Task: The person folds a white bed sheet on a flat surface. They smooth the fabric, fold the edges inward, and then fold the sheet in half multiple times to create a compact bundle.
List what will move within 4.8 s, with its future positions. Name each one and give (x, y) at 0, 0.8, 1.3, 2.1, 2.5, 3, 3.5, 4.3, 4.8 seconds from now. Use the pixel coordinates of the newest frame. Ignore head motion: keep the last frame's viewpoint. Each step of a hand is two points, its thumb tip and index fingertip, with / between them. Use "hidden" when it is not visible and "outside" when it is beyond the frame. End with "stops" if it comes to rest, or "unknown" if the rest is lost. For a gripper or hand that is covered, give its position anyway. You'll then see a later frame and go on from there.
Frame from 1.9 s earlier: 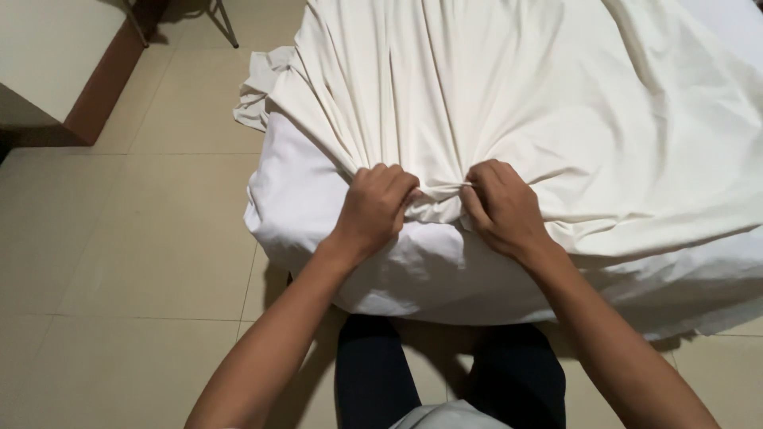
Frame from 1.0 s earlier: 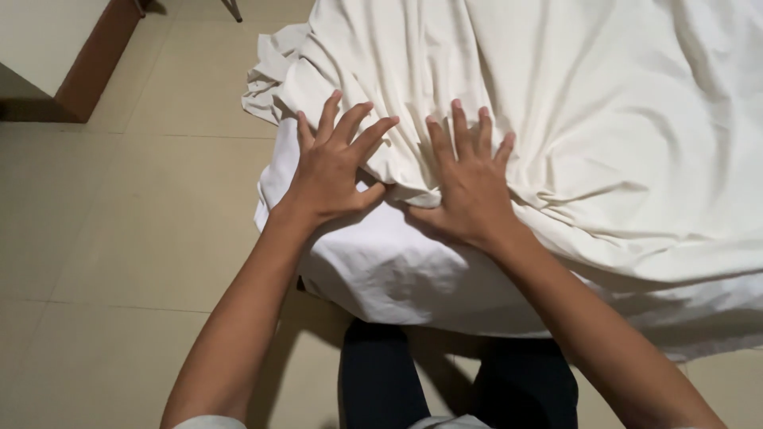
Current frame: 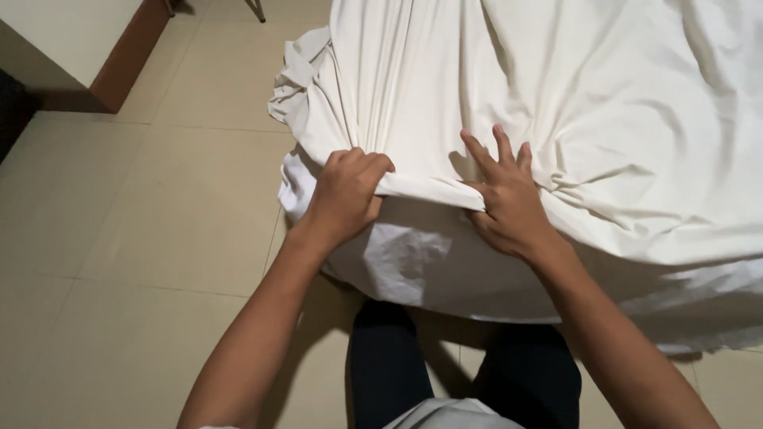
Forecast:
cream-white bed sheet: (525, 122) (510, 128) (490, 133) (539, 141) (573, 132) (586, 114) (583, 120) (572, 163) (570, 164)
left hand: (370, 189)/(388, 172) (398, 189)/(387, 129) (405, 179)/(393, 124) (442, 208)/(431, 156) (558, 243)/(585, 171) (578, 160)/(575, 142) (540, 177)/(556, 151) (505, 300)/(541, 223) (482, 250)/(473, 172)
right hand: (469, 209)/(451, 187) (410, 188)/(422, 122) (405, 171)/(422, 121) (473, 243)/(475, 162) (614, 242)/(617, 192) (616, 187)/(645, 129) (583, 164)/(618, 144) (590, 303)/(600, 274) (487, 252)/(515, 171)

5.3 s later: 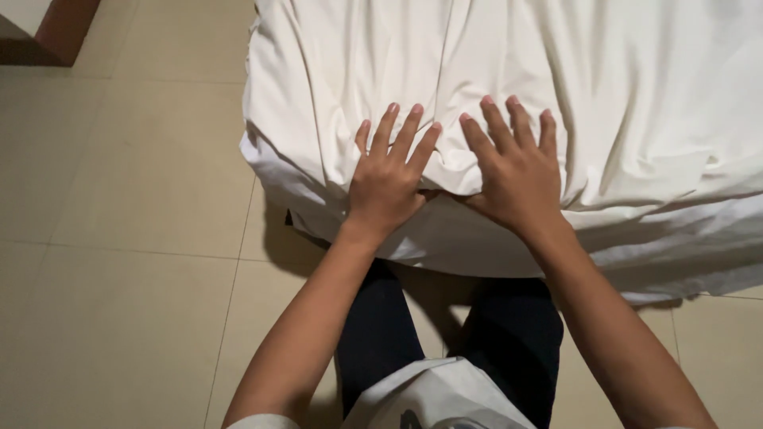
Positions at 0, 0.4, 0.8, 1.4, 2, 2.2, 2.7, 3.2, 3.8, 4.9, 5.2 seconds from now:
cream-white bed sheet: (507, 95) (504, 86) (487, 91) (438, 110) (440, 77) (447, 75) (431, 81) (429, 89) (432, 82) (466, 70) (466, 65)
left hand: (415, 185)/(436, 126) (401, 166)/(437, 127) (411, 175)/(437, 130) (303, 190)/(325, 141) (318, 61)/(318, 47) (311, 87)/(307, 41) (257, 113)/(267, 85) (318, 156)/(313, 128) (252, 127)/(252, 92) (328, 114)/(327, 84) (281, 108)/(280, 90)
right hand: (454, 191)/(467, 118) (447, 185)/(479, 117) (445, 186)/(476, 121) (359, 215)/(358, 156) (434, 64)/(427, 57) (451, 59)/(450, 45) (377, 113)/(375, 88) (433, 136)/(447, 135) (322, 149)/(316, 119) (484, 124)/(497, 100) (413, 140)/(426, 60)

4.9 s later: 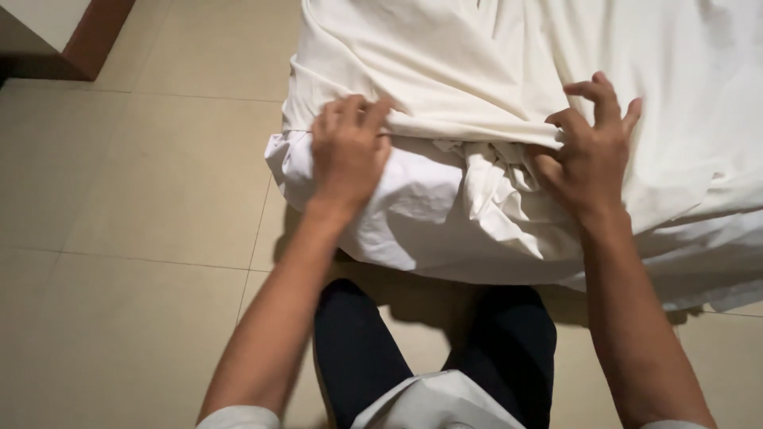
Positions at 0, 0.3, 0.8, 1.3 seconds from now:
cream-white bed sheet: (525, 101) (526, 96) (488, 93) (513, 92)
left hand: (385, 139)/(389, 111) (337, 132)/(339, 115) (331, 130)/(329, 116) (389, 147)/(390, 133)
right hand: (535, 151)/(550, 129) (465, 165)/(485, 90) (360, 136)/(364, 106) (448, 150)/(437, 117)

